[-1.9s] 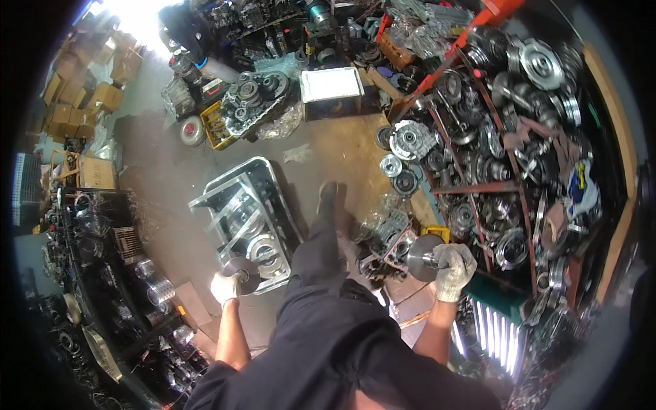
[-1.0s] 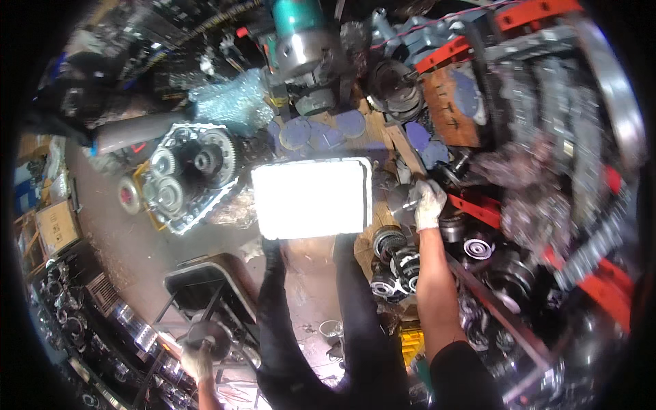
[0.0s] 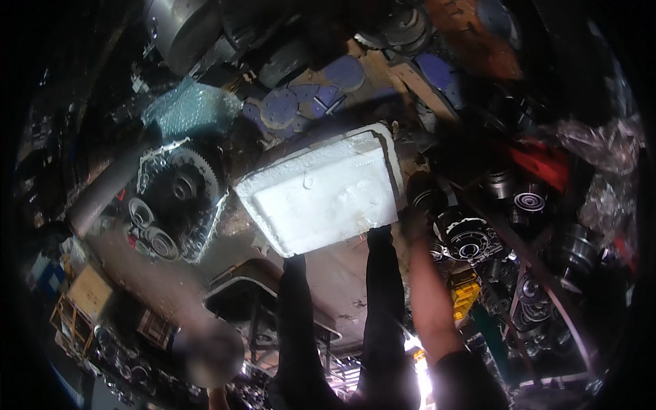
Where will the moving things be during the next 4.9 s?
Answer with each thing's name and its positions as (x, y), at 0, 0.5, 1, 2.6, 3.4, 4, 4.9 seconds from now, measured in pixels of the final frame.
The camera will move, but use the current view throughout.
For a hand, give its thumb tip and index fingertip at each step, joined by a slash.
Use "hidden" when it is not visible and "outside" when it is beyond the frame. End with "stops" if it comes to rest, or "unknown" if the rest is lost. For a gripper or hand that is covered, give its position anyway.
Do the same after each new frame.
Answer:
round steel pulley drum with center bore: (212, 354) (192, 349) (216, 356) (179, 334) (158, 309) (199, 215) (142, 241)
white foam box: (320, 192) (322, 188) (334, 207) (364, 265) stops
left hand: (218, 357)/(203, 353) (203, 363)/(192, 361) (212, 361)/(200, 358) (176, 341)/(169, 328) (161, 301)/(166, 301) (203, 207)/(219, 191) (136, 240)/(161, 213)
right hand: (400, 208)/(404, 198) (332, 198)/(334, 188) (349, 214)/(345, 201) (553, 282)/(545, 259) (162, 293)/(168, 268) (280, 150)/(278, 144) (284, 61)/(278, 64)

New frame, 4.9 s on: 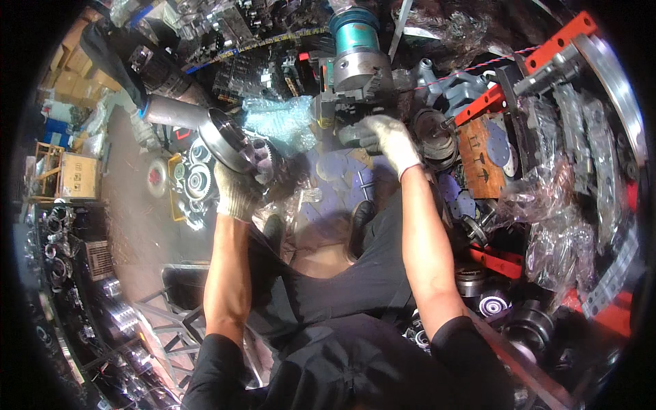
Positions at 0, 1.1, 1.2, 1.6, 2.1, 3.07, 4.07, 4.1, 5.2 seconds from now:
round steel pulley drum with center bore: (229, 141) (260, 145) (261, 149) (288, 145) (301, 143) (266, 131) (280, 122) (278, 122) (259, 125)
T-handle chuck key: (365, 186) hidden hidden hidden (366, 184) (362, 166) (295, 60) (296, 61) (300, 60)
left hand: (228, 137)/(254, 140) (242, 151)/(256, 145) (243, 150)/(257, 148) (277, 145)/(264, 149) (286, 141)/(303, 134) (270, 126)/(297, 124) (272, 120)/(284, 115) (271, 120)/(283, 115) (256, 126)/(272, 118)
right hand: (367, 121)/(361, 124) (364, 188)/(369, 184) (362, 199)/(366, 196) (351, 197)/(351, 195) (365, 182)/(363, 181) (380, 162)/(366, 156) (336, 53)/(338, 45) (337, 52)/(337, 46) (332, 51)/(326, 42)

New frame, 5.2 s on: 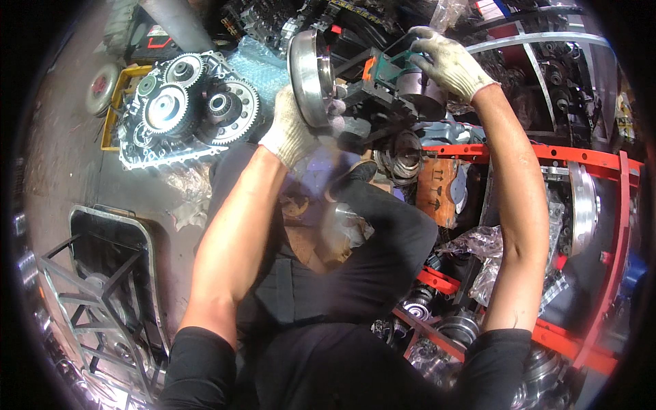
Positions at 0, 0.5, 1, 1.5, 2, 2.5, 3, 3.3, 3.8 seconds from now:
round steel pulley drum with center bore: (311, 79) (324, 83) (330, 84) (327, 90) (331, 90) (327, 92) (337, 98) (347, 107) (359, 115)
T-handle chuck key: (422, 61) (422, 67) (412, 66) (421, 75) (423, 67) (420, 70) (428, 71) (441, 77) (462, 95)
left hand: (307, 78)/(331, 82) (311, 78)/(335, 87) (318, 80)/(339, 88) (318, 82)/(339, 88) (322, 82)/(343, 91) (320, 84)/(342, 95) (328, 87)/(344, 95) (329, 96)/(343, 103) (348, 118)/(329, 93)
right hand: (417, 60)/(413, 48) (428, 69)/(421, 53) (415, 66)/(412, 64) (412, 40)/(417, 43) (438, 78)/(433, 59) (414, 44)/(412, 45) (437, 75)/(423, 57) (429, 73)/(440, 68) (448, 89)/(456, 84)

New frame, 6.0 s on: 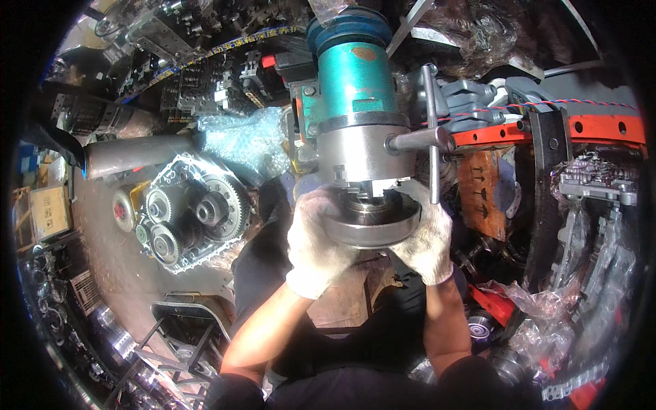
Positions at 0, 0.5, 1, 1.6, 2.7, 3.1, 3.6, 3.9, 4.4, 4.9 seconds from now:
round steel pulley drum with center bore: (371, 220) (371, 213) (374, 219) (375, 233) (377, 224) (382, 229) (381, 223) (381, 230) (373, 239) (369, 217)
left hand: (367, 228)/(334, 205) (366, 225)/(332, 192) (364, 236)/(338, 201) (356, 240)/(343, 211) (364, 236)/(345, 206) (366, 244)/(347, 211) (364, 240)/(341, 199) (363, 242)/(343, 204) (361, 239)/(330, 191) (374, 235)/(333, 196)
right hand: (383, 228)/(405, 184) (375, 228)/(405, 184) (383, 229)/(417, 184) (403, 221)/(424, 191) (387, 215)/(399, 182) (386, 219)/(399, 197) (385, 213)/(403, 192) (374, 226)/(406, 193) (436, 220)/(420, 200) (377, 235)/(396, 189)

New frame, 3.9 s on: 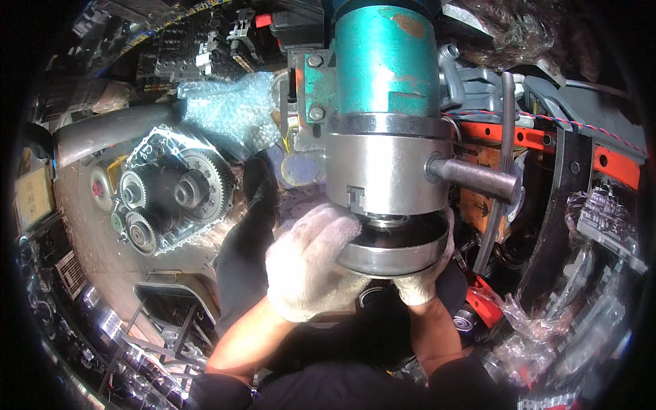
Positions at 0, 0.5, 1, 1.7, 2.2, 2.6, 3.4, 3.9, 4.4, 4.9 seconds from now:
round steel pulley drum with center bore: (392, 246) (378, 250) (375, 222) (367, 266) (351, 270) (353, 262) (373, 237) (379, 245) (383, 256) (381, 262)
T-handle chuck key: (484, 181) (484, 181) (484, 181) hidden hidden (510, 168) (496, 172) stops
left hand: (370, 261)/(353, 221) (366, 253)/(337, 203) (378, 242)/(335, 195) (342, 284)/(352, 256) (327, 288)/(336, 268) (325, 283)/(336, 256) (371, 251)/(335, 211) (380, 249)/(341, 218) (377, 256)/(351, 212) (386, 254)/(351, 213)
right hand: (380, 235)/(421, 199) (445, 228)/(428, 201) (381, 242)/(408, 191) (435, 370)/(460, 199) (433, 104)/(472, 124) (481, 104)/(480, 99) (454, 195)/(509, 153) (381, 246)/(412, 200) (381, 266)/(417, 200) (391, 265)/(430, 204)

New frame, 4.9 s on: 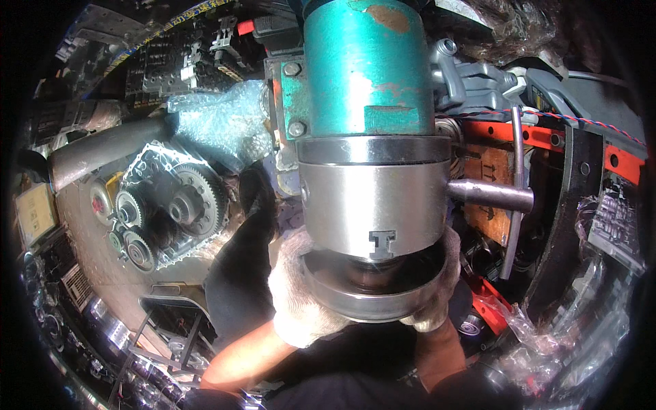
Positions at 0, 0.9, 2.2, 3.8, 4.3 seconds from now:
round steel pulley drum with center bore: (374, 287) (375, 287) (382, 283) (378, 240) (367, 223)
left hand: (380, 278)/(340, 236) (358, 279)/(329, 240) (365, 273)/(334, 241) (376, 257)/(329, 220) (357, 271)/(335, 223)
right hand: (385, 290)/(428, 221) (379, 280)/(418, 216) (414, 257)/(461, 206) (360, 231)/(412, 197) (374, 240)/(392, 193)

